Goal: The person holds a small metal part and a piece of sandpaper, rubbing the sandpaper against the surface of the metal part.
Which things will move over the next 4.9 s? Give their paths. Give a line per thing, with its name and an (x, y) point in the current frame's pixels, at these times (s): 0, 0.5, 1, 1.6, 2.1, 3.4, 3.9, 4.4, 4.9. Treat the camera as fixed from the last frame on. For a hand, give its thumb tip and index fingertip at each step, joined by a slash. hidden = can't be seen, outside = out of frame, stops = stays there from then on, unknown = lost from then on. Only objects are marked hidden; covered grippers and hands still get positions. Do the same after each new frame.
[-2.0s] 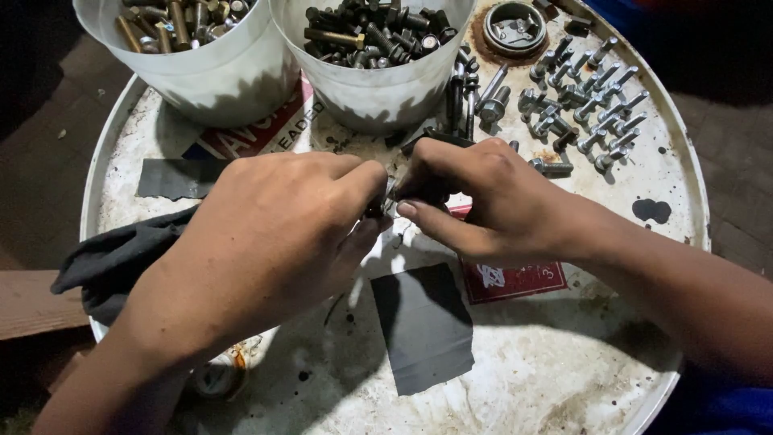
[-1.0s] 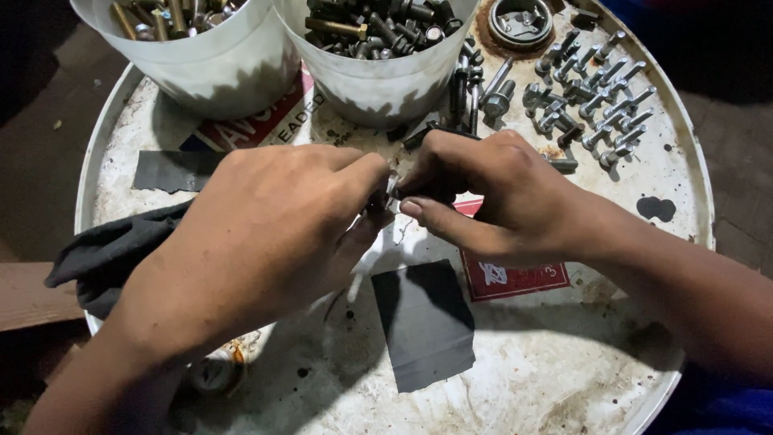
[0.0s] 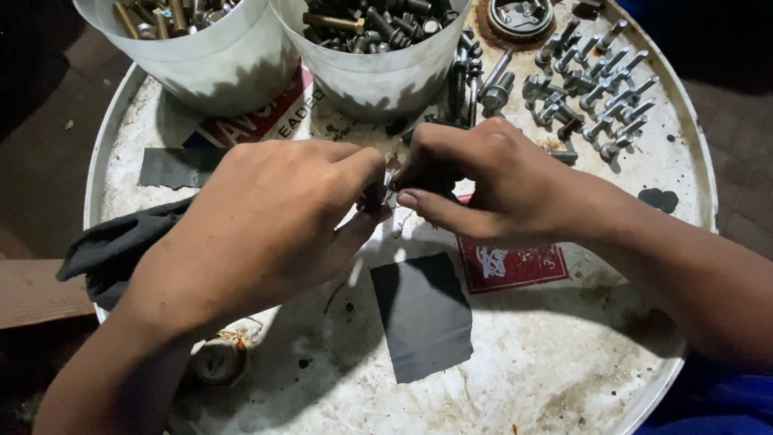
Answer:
silver hex flange bolt: (390, 195) (392, 192) (389, 191) (387, 183) (385, 193) (378, 187) (381, 183) (386, 174) (379, 176)
folded sandpaper strip: (374, 197) (391, 171) (391, 164) (371, 192) (372, 199) (359, 200) (362, 201) (358, 192) (353, 191)
left hand: (372, 206)/(360, 184) (371, 207)/(356, 193) (367, 212)/(350, 197) (374, 205)/(352, 187) (375, 211)/(357, 194) (357, 208)/(344, 192) (366, 212)/(352, 191) (371, 190)/(345, 192) (374, 185)/(338, 191)
right hand: (403, 210)/(410, 194) (405, 213)/(412, 189) (413, 205)/(404, 179) (398, 196)/(408, 180) (395, 200)/(407, 189) (394, 211)/(402, 202) (397, 209)/(406, 192) (413, 208)/(410, 180) (396, 211)/(401, 199)

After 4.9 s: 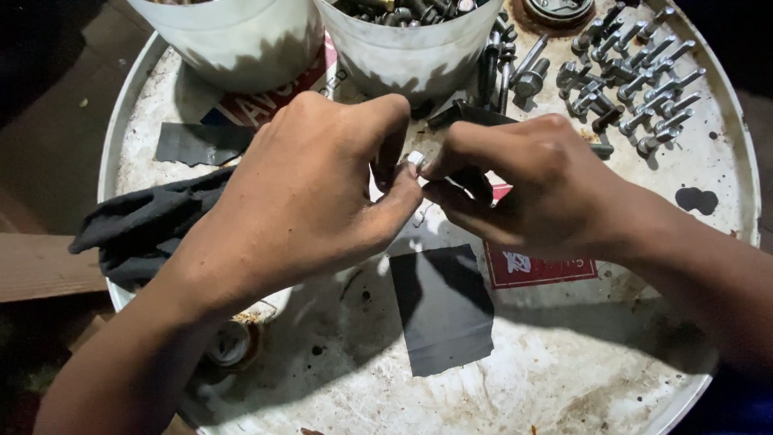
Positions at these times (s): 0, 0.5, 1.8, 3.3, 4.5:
left hand: (413, 169)/(376, 174) (411, 173)/(375, 176) (412, 178)/(378, 177) (376, 152)/(382, 156) (388, 162)/(395, 170)
right hand: (429, 198)/(437, 186) (445, 198)/(446, 184) (427, 189)/(419, 157) (432, 191)/(429, 154) (427, 180)/(438, 167)

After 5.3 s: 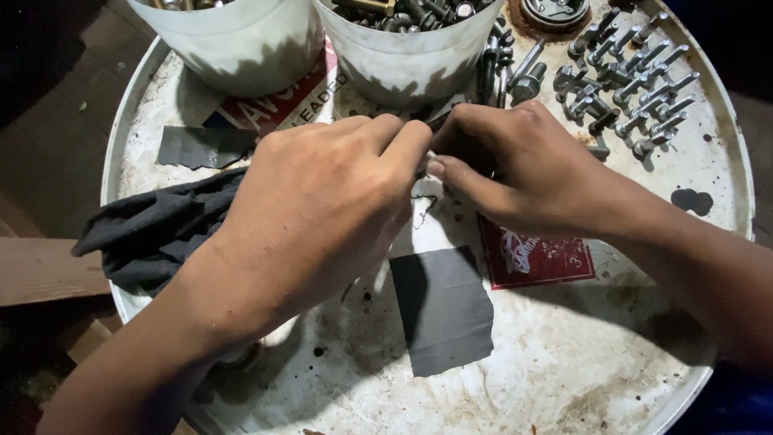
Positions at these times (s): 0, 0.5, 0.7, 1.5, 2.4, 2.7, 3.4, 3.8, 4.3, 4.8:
silver hex flange bolt: (426, 162) (430, 159) (430, 158) (433, 161) (439, 147) (440, 134) (439, 136) (437, 148) (434, 181) (436, 167)
folded sandpaper strip: hidden hidden hidden hidden hidden (428, 163) (435, 173) (439, 178) hidden hidden
left hand: (397, 157)/(395, 173) (396, 167)/(396, 170) (401, 162)/(398, 169) (390, 160)/(399, 171) (403, 161)/(401, 171) (382, 152)/(386, 173) (396, 168)/(396, 180) (396, 168)/(394, 192) (389, 158)/(390, 191) (413, 157)/(399, 182)
right hand: (428, 168)/(428, 161) (431, 164)/(431, 162) (433, 163)/(430, 163) (434, 170)/(434, 161) (442, 163)/(438, 153) (448, 149)/(455, 149) (445, 153)/(451, 149) (443, 163)/(456, 166) (436, 190)/(433, 170) (432, 174)/(434, 168)

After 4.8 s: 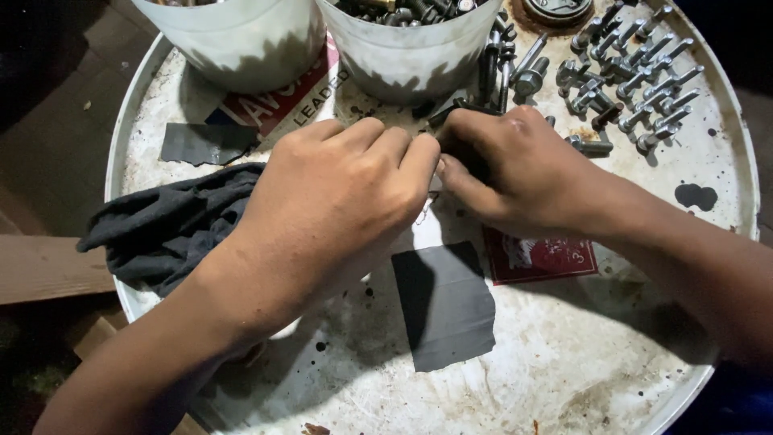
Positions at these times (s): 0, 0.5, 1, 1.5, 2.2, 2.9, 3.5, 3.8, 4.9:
silver hex flange bolt: (440, 164) (442, 145) (447, 119) (454, 117) (464, 99) (461, 93) (465, 90) (464, 90) (458, 114)
folded sandpaper strip: hidden hidden (434, 115) (444, 105) (447, 99) (435, 108) (437, 105) (437, 105) (444, 94)
left hand: (416, 154)/(403, 178) (429, 140)/(394, 178) (437, 130)/(399, 181) (430, 114)/(389, 182) (440, 116)/(385, 185) (436, 103)/(382, 186) (442, 96)/(380, 187) (444, 95)/(387, 183) (431, 111)/(401, 180)
right hand: (435, 171)/(438, 165) (438, 162)/(459, 163) (455, 155)/(469, 152) (466, 148)/(474, 144) (482, 121)/(494, 129) (476, 113)/(477, 134) (477, 107)/(474, 142) (477, 102)/(487, 150) (476, 135)/(468, 141)

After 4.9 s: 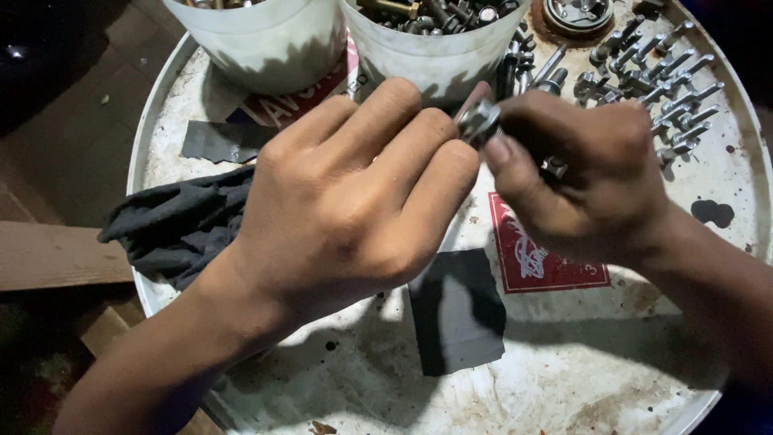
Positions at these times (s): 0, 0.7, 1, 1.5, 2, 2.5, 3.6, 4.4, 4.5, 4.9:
silver hex flange bolt: (479, 122) (481, 117) (481, 114) (464, 140) (470, 121) (477, 117) (487, 117) (484, 139) (497, 117) (502, 101)
folded sandpaper strip: (472, 103) (474, 111) (479, 109) (484, 107) (469, 107) (459, 111) (477, 101) (488, 109) (488, 106) (482, 112)
left hand: (459, 119)/(424, 186) (474, 127)/(422, 194) (467, 132)/(416, 199) (457, 131)/(409, 196) (452, 126)/(418, 180) (441, 119)/(422, 171) (467, 142)/(430, 182) (468, 150)/(422, 205) (474, 138)/(435, 188) (481, 132)/(433, 188)
right hand: (497, 144)/(487, 149) (496, 139)/(477, 145) (497, 136)/(477, 144) (480, 170)/(471, 177) (483, 146)/(494, 153) (486, 146)/(499, 151) (500, 141)/(485, 141) (498, 172)/(490, 169) (516, 143)/(506, 145) (510, 127)/(495, 132)

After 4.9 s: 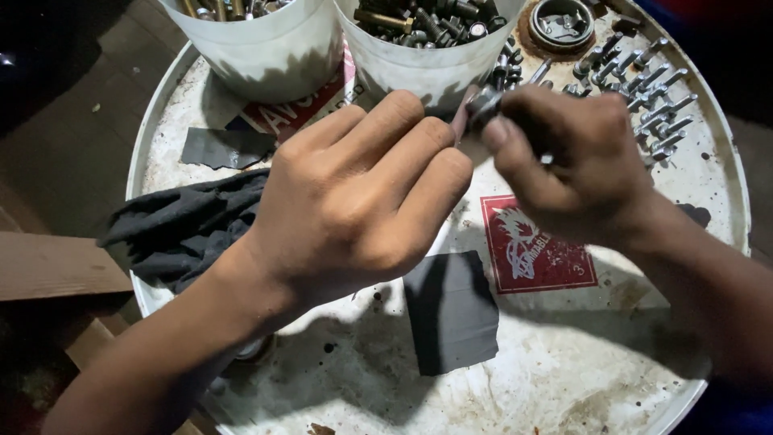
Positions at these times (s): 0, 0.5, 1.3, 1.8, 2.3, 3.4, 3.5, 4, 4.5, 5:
silver hex flange bolt: (484, 105) (490, 104) (477, 128) (470, 120) (476, 113) (475, 114) (473, 141) (483, 110) (483, 100) (488, 107)
folded sandpaper strip: (464, 111) (457, 109) (462, 108) (455, 112) (453, 115) (455, 114) (464, 111) (460, 114) (452, 97) (468, 63)
left hand: (463, 128)/(421, 182) (446, 122)/(416, 191) (446, 129)/(417, 187) (455, 123)/(417, 179) (444, 121)/(412, 169) (450, 111)/(407, 173) (477, 108)/(411, 167) (424, 113)/(414, 151) (431, 105)/(407, 106) (422, 92)/(407, 90)
right hand: (492, 129)/(479, 135) (502, 122)/(482, 113) (478, 158)/(500, 145) (470, 153)/(500, 141) (483, 134)/(512, 135) (477, 142)/(504, 138) (467, 187)/(492, 156) (490, 139)/(508, 127) (488, 130)/(490, 101) (492, 133)/(495, 98)

